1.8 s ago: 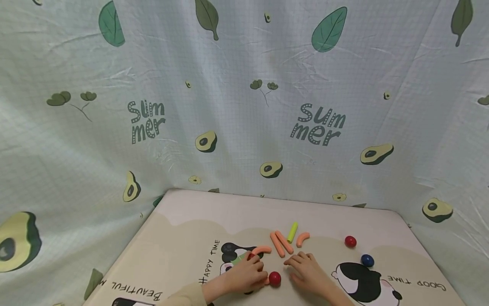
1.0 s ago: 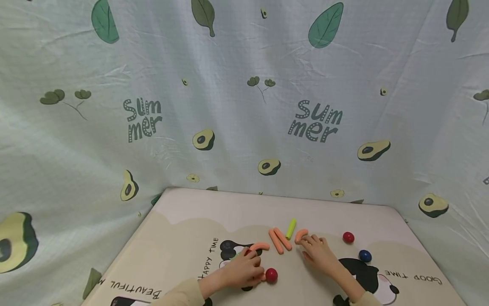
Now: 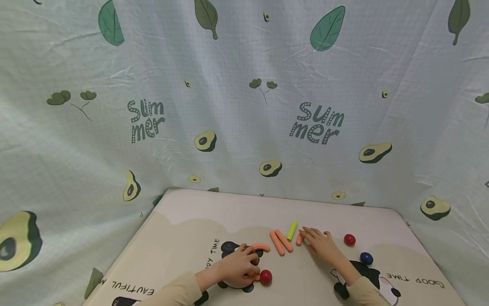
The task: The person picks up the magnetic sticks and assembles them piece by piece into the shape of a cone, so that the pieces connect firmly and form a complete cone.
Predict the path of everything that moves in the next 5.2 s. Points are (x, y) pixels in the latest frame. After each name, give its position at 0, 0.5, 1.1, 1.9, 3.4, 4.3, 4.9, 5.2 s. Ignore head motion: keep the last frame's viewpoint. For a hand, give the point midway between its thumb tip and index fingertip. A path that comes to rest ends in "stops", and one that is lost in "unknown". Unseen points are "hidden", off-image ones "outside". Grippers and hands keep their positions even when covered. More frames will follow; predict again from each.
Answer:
curved pink magnetic stick: (300, 237) (300, 240) (303, 246) (306, 249) (303, 252) (288, 258) (281, 261) (278, 262)
red magnetic ball: (266, 277) (265, 277) (265, 277) (266, 277) (265, 278) (261, 276) (256, 274) (255, 273)
left hand: (253, 277) (253, 277) (256, 281) (263, 278) (263, 279) (260, 277) (255, 274) (254, 273)
right hand: (301, 238) (297, 241) (298, 246) (305, 248) (299, 251) (283, 257) (278, 261) (274, 263)

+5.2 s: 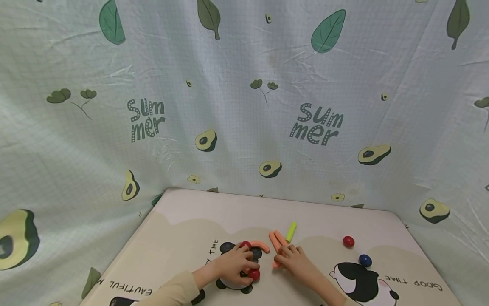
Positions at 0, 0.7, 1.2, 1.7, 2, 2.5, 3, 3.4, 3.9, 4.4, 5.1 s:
curved pink magnetic stick: (277, 263) (269, 267) (268, 269) (265, 272) (265, 271) (266, 272) (267, 272) (267, 272) (268, 271) (267, 272) (260, 272)
red magnetic ball: (254, 274) (254, 274) (255, 273) (254, 273) (255, 273) (256, 274) (255, 274) hidden hidden hidden (243, 268)
left hand: (254, 274) (251, 273) (252, 273) (253, 273) (254, 274) (259, 276) (258, 275) (260, 276) (259, 276) (257, 275) (249, 260)
right hand: (274, 264) (266, 267) (263, 268) (261, 270) (261, 268) (264, 268) (265, 269) (266, 270) (270, 267) (281, 260) (297, 255)

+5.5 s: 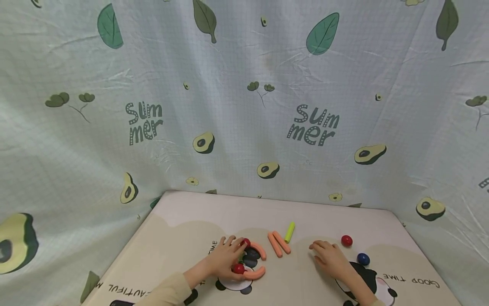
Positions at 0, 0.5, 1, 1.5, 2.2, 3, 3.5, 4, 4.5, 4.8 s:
red magnetic ball: (347, 241) (347, 241) hidden hidden hidden (335, 243) (328, 244) (320, 247) (307, 253) (300, 254)
left hand: (244, 260) (242, 261) (241, 260) (240, 260) (246, 269) (246, 277) (246, 278) (248, 279) stops
right hand: (309, 254) (326, 245) (335, 240) (339, 239) (340, 240) (330, 241) (323, 243) (314, 246) (301, 253) (295, 254)

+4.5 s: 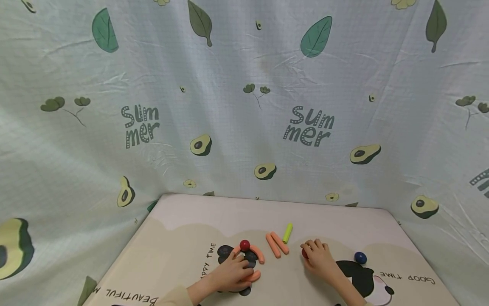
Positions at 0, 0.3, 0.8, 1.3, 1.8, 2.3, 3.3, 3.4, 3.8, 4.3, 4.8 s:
red magnetic ball: (305, 252) (298, 254) (289, 258) (280, 262) (272, 264) (266, 264) (258, 267) (258, 267) (258, 268) (259, 269) (260, 272)
right hand: (299, 253) (293, 255) (283, 258) (275, 262) (266, 263) (261, 265) (253, 267) (252, 267) (252, 269) (254, 270) (259, 268)

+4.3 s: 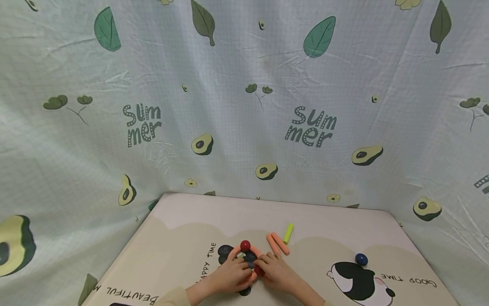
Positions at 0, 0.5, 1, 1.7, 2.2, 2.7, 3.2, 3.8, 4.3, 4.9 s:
curved pink magnetic stick: (251, 278) (252, 280) (252, 282) (252, 281) (249, 277) (247, 274) (244, 271) (237, 267) stops
curved pink magnetic stick: (257, 251) (257, 251) (257, 251) (256, 252) (259, 250) (262, 253) (263, 257) (262, 273) (263, 275) (266, 272)
curved pink magnetic stick: (234, 252) (233, 251) (233, 252) (233, 252) (239, 246) (241, 245) (246, 243) (252, 246) stops
red magnetic ball: (245, 246) (245, 246) (245, 246) (246, 246) (251, 243) (254, 243) (259, 244) (264, 252) (266, 255) (266, 255)
red magnetic ball: (259, 270) (260, 273) (261, 274) (260, 274) (258, 272) (256, 270) (254, 272) (251, 277) stops
left hand: (247, 279) (248, 283) (248, 283) (248, 284) (244, 278) (242, 275) (241, 270) (239, 260) stops
right hand: (254, 271) (259, 269) (260, 261) (256, 259) (258, 260) (258, 260) (257, 266) (256, 273) (258, 272) (273, 248)

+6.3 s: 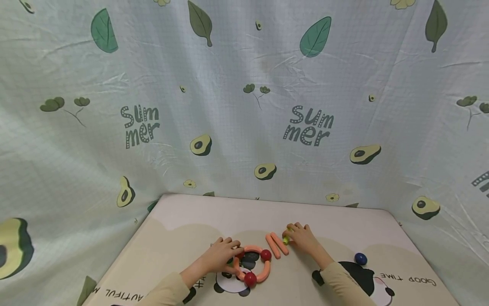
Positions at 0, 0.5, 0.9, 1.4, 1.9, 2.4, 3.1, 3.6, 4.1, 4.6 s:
lime green magnetic stick: (288, 236) (290, 237) (291, 241) (292, 240) (289, 241) (283, 241) (276, 241) (272, 240) (269, 241) (266, 243)
right hand: (282, 240) (284, 242) (287, 242) (289, 239) (286, 241) (282, 242) (270, 241) (267, 238) (265, 238) (263, 240)

